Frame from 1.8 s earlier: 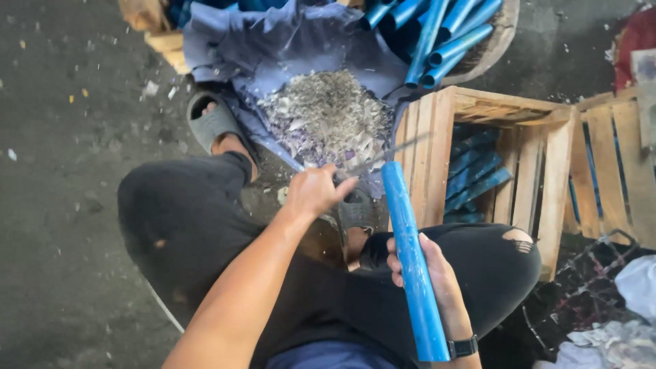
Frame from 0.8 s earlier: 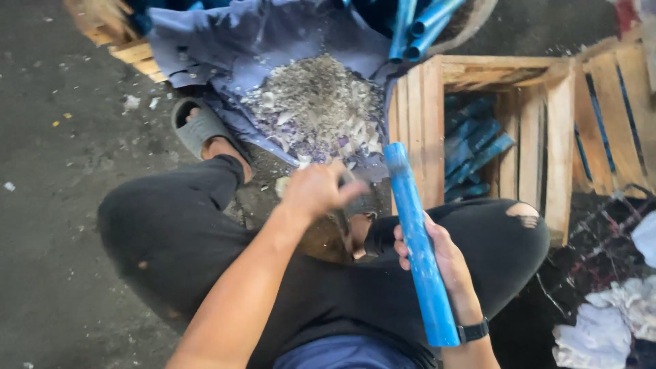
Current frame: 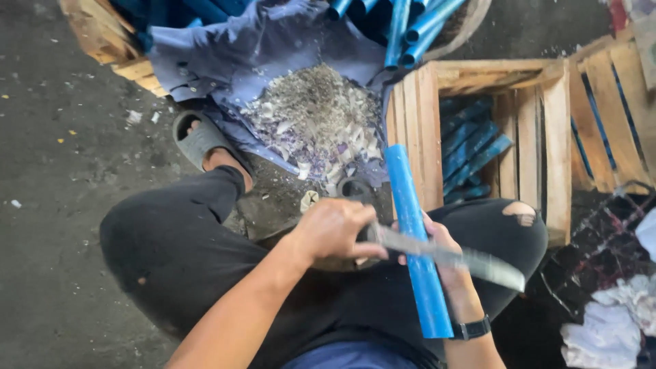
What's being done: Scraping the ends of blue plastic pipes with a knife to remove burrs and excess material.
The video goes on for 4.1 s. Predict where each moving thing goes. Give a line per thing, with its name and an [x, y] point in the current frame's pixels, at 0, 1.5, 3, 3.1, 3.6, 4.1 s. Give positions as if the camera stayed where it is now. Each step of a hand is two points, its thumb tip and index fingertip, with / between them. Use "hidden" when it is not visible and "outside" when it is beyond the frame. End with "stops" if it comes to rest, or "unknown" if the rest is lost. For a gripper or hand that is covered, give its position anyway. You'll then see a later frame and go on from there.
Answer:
long steel knife: [425, 249] [424, 235] [387, 183] [418, 234] [412, 224] [394, 189]
left hand: [385, 257]/[362, 223] [385, 248]/[358, 220] [368, 204]/[335, 193] [382, 248]/[355, 216] [376, 236]/[349, 208] [368, 206]/[337, 191]

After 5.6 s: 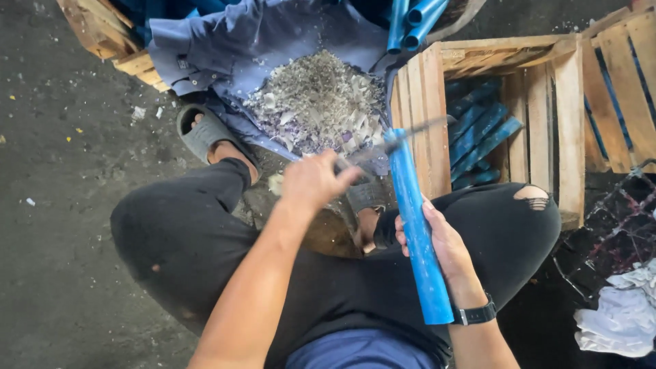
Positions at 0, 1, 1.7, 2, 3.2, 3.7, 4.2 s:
long steel knife: [377, 150] [390, 176] [410, 193] [430, 230] [371, 150] [361, 138] [412, 195]
left hand: [363, 174]/[336, 171] [371, 192]/[342, 184] [384, 212]/[356, 194] [394, 241]/[367, 212] [359, 171]/[331, 168] [351, 161]/[319, 162] [385, 210]/[355, 191]

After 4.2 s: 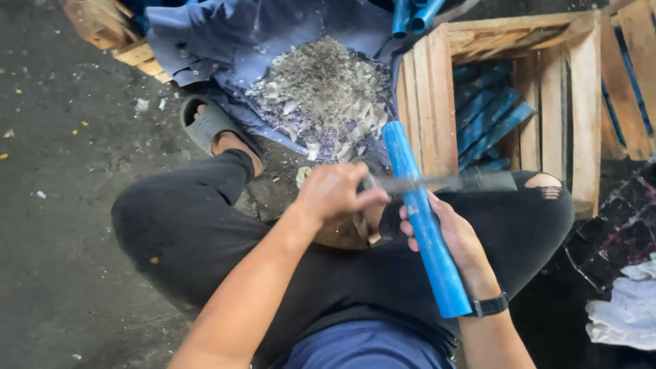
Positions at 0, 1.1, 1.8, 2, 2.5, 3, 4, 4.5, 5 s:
long steel knife: [416, 184] [425, 187] [433, 205] [383, 147] [430, 201] [425, 195] [407, 175] [356, 125] [425, 195]
left hand: [388, 201]/[357, 181] [388, 204]/[359, 180] [394, 218]/[363, 191] [375, 167]/[340, 170] [397, 216]/[366, 191] [392, 208]/[363, 185] [383, 193]/[353, 175] [346, 146]/[318, 152] [389, 208]/[361, 183]
right hand: [424, 197]/[406, 188] [427, 196]/[410, 190] [430, 193]/[412, 187] [427, 196]/[408, 187] [428, 192]/[408, 194] [425, 203]/[410, 192] [429, 192]/[413, 186] [427, 195]/[406, 184] [436, 183]/[407, 200]

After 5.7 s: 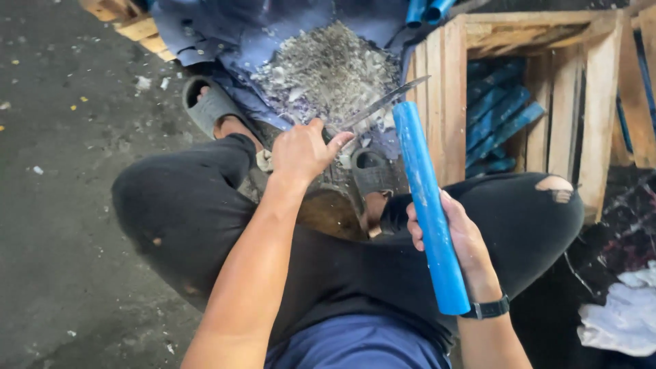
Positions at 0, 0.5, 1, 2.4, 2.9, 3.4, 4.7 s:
long steel knife: [367, 113] [370, 109] [394, 134] [428, 191] [440, 205] [443, 213] [387, 131]
left hand: [355, 139]/[321, 140] [354, 139]/[317, 140] [378, 161]/[342, 152] [397, 205]/[369, 182] [399, 215]/[374, 183] [400, 222]/[374, 191] [373, 154]/[338, 151]
right hand: [441, 187]/[411, 204] [438, 197]/[418, 180] [436, 194]/[416, 184] [435, 185]/[411, 204] [441, 179]/[414, 199] [440, 184]/[411, 197] [445, 184]/[416, 193]

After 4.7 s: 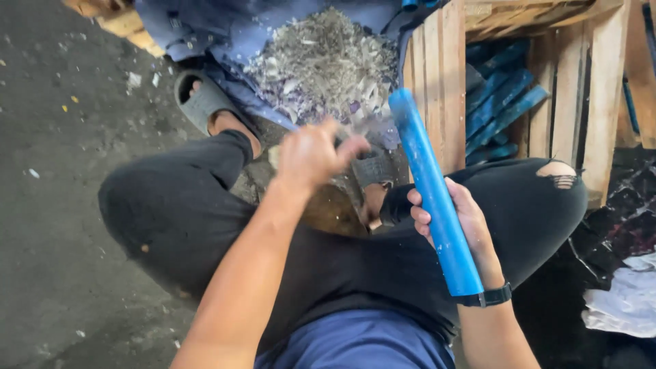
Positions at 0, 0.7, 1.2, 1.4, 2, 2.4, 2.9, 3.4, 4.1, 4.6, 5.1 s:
long steel knife: [384, 121] [381, 122] [378, 120] [421, 173] [389, 131] [422, 169] [427, 182] [439, 199] [387, 129] [422, 164] [370, 113]
blue plastic pipe: [435, 193] [449, 195] [440, 196] [439, 194] [441, 200] [442, 199] [437, 200] [440, 195] [443, 198] [446, 196] [453, 195]
left hand: [369, 146]/[334, 142] [365, 147]/[331, 150] [363, 149]/[330, 148] [390, 186]/[358, 167] [369, 152]/[339, 151] [391, 182]/[360, 170] [392, 195]/[363, 176] [396, 209]/[371, 182] [372, 148]/[341, 149] [389, 180]/[356, 164] [357, 139]/[326, 145]
right hand: [445, 176]/[414, 185] [457, 175]/[429, 184] [449, 178]/[420, 183] [445, 177]/[418, 183] [444, 184]/[421, 186] [449, 175]/[420, 185] [441, 178]/[415, 185] [450, 175]/[422, 182] [447, 178]/[426, 187] [456, 176]/[431, 181] [459, 172]/[437, 181]

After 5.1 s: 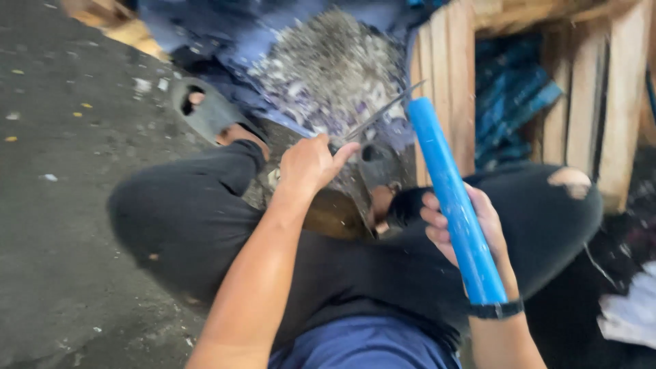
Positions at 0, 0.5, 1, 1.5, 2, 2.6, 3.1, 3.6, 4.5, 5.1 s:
long steel knife: [369, 121] [346, 129] [367, 146] [358, 142] [360, 137] [361, 142] [368, 149] [401, 98] [387, 134] [404, 151]
blue plastic pipe: [456, 201] [434, 84] outside outside stops
blue plastic pipe with white residue: [521, 115] [521, 115] [521, 115] [513, 118] [508, 121] [498, 114] [505, 102] [492, 129] [447, 223] [452, 216]
left hand: [356, 148]/[325, 153] [354, 148]/[319, 147] [365, 158]/[331, 155] [367, 160]/[335, 161] [359, 151]/[327, 155] [355, 159]/[328, 165] [359, 162]/[333, 156] [389, 130]/[359, 115] [357, 158]/[331, 155] [370, 171]/[346, 165]
right hand: [460, 182]/[437, 191] [451, 129]/[439, 103] outside [573, 58]/[553, 76] [481, 128]/[494, 130] [477, 125]/[491, 131] [485, 118]/[496, 121] unknown

